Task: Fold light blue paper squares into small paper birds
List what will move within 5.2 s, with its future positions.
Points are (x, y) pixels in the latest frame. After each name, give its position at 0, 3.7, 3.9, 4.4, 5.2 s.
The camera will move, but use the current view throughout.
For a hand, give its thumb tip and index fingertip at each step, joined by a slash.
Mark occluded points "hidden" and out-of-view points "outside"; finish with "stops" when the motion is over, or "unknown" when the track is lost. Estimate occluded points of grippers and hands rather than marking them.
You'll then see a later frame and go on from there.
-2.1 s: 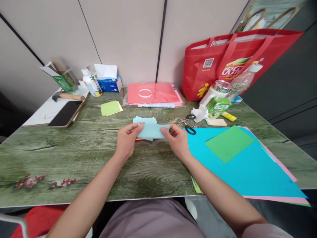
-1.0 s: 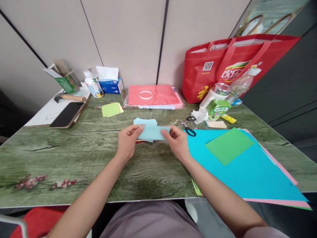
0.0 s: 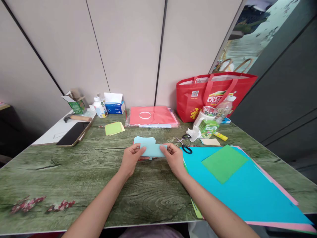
right hand: (160, 147)/(161, 148) (169, 137)/(167, 135) (158, 147)/(156, 146) (160, 148)/(160, 149) (165, 148)/(165, 148)

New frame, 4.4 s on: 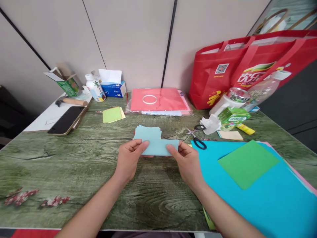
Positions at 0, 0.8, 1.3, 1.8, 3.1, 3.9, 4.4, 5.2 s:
light blue paper square: (159, 147) (162, 151) (162, 151) (161, 150) (149, 133) stops
left hand: (152, 143)/(150, 145) (151, 147)/(149, 145) (150, 147)/(150, 144) (151, 146)/(149, 144) (143, 129)/(142, 130) (142, 127)/(142, 132) stops
right hand: (167, 146)/(166, 146) (174, 147)/(173, 145) (174, 147)/(174, 146) (173, 147)/(174, 145) (161, 130)/(161, 130) (160, 130)/(160, 132) (159, 129)/(160, 134) (159, 129)/(160, 130)

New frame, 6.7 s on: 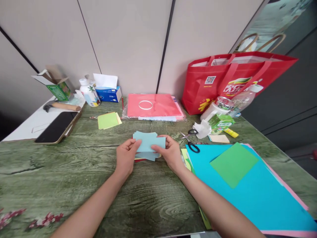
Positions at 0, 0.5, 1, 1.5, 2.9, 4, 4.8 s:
left hand: (143, 141)/(140, 142) (143, 140)/(140, 141) (143, 141)/(141, 141) (144, 142)/(144, 143) (150, 150)/(141, 138) (151, 148)/(147, 144) (151, 149)/(147, 145)
right hand: (152, 147)/(157, 139) (151, 150)/(157, 139) (151, 153)/(154, 140) (151, 152)/(155, 138) (152, 151)/(155, 141) (157, 142)/(157, 141) (158, 141)/(160, 143)

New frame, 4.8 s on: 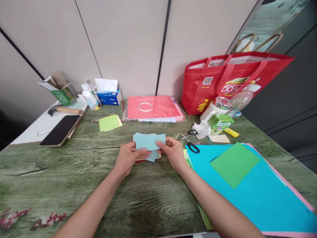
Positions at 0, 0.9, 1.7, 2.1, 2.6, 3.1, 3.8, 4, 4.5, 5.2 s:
light blue paper square: (150, 142) (148, 140) (153, 142) (151, 141) (146, 140) (147, 141) (150, 145) (152, 149) (152, 145) (150, 157)
left hand: (150, 149)/(146, 146) (147, 146)/(144, 142) (148, 148)/(144, 147) (141, 142)/(137, 141) (148, 145)/(146, 136) (148, 145)/(146, 137) (147, 145)/(146, 140) (146, 148)/(150, 142) (142, 154)/(153, 142) (149, 148)/(146, 143)
right hand: (157, 142)/(159, 143) (156, 146)/(159, 139) (156, 145)/(159, 138) (158, 142)/(158, 141) (154, 149)/(154, 147) (149, 154)/(152, 144) (160, 140)/(160, 142) (161, 139)/(161, 143) (160, 139)/(158, 137) (151, 150)/(152, 146)

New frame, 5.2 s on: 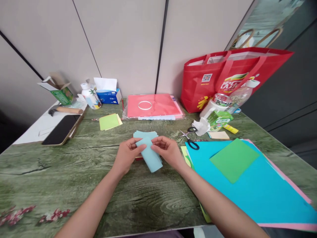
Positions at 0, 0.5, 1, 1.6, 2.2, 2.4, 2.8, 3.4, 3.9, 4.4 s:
light blue paper square: (150, 155) (149, 155) (149, 153) (150, 153) (150, 153) (149, 153) (143, 144) (142, 143) (144, 142) (147, 144)
left hand: (149, 145)/(146, 141) (146, 142)/(143, 139) (145, 142)/(143, 137) (144, 142)/(143, 137) (144, 142)/(144, 138) (142, 141)/(141, 137) (131, 135)/(127, 131) (131, 134)/(126, 131) (134, 135)/(129, 130) (139, 138)/(134, 139)
right hand: (151, 148)/(152, 144) (149, 151)/(152, 147) (150, 150)/(152, 147) (151, 149)/(152, 147) (151, 149)/(151, 148) (151, 149)/(151, 147) (151, 147)/(152, 145) (152, 146)/(154, 146) (154, 143)/(157, 146) (156, 143)/(162, 146)

